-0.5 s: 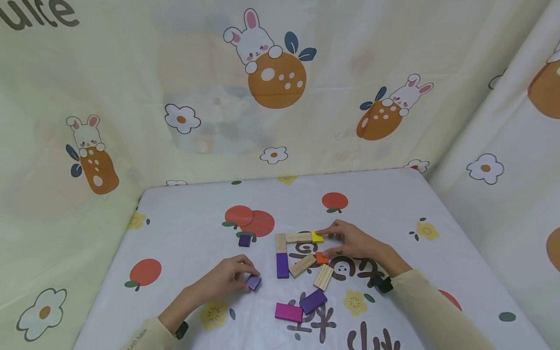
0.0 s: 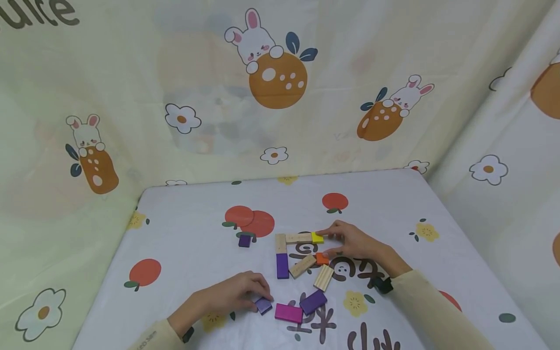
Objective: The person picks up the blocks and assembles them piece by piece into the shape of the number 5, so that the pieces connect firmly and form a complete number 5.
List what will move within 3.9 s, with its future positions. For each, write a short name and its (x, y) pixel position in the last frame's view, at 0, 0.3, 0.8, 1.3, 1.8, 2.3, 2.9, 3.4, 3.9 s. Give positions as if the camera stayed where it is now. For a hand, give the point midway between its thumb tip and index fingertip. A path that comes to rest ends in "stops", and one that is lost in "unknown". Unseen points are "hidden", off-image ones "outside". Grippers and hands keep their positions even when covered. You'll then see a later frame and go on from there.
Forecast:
small dark purple square block: (244, 241) (244, 241) (244, 241) (244, 241) (244, 240) (245, 241) (251, 268) (255, 284) (255, 285)
left hand: (276, 301) (278, 300) (280, 299) (257, 244) (252, 237) (255, 239) (261, 265) (265, 279) (263, 276)

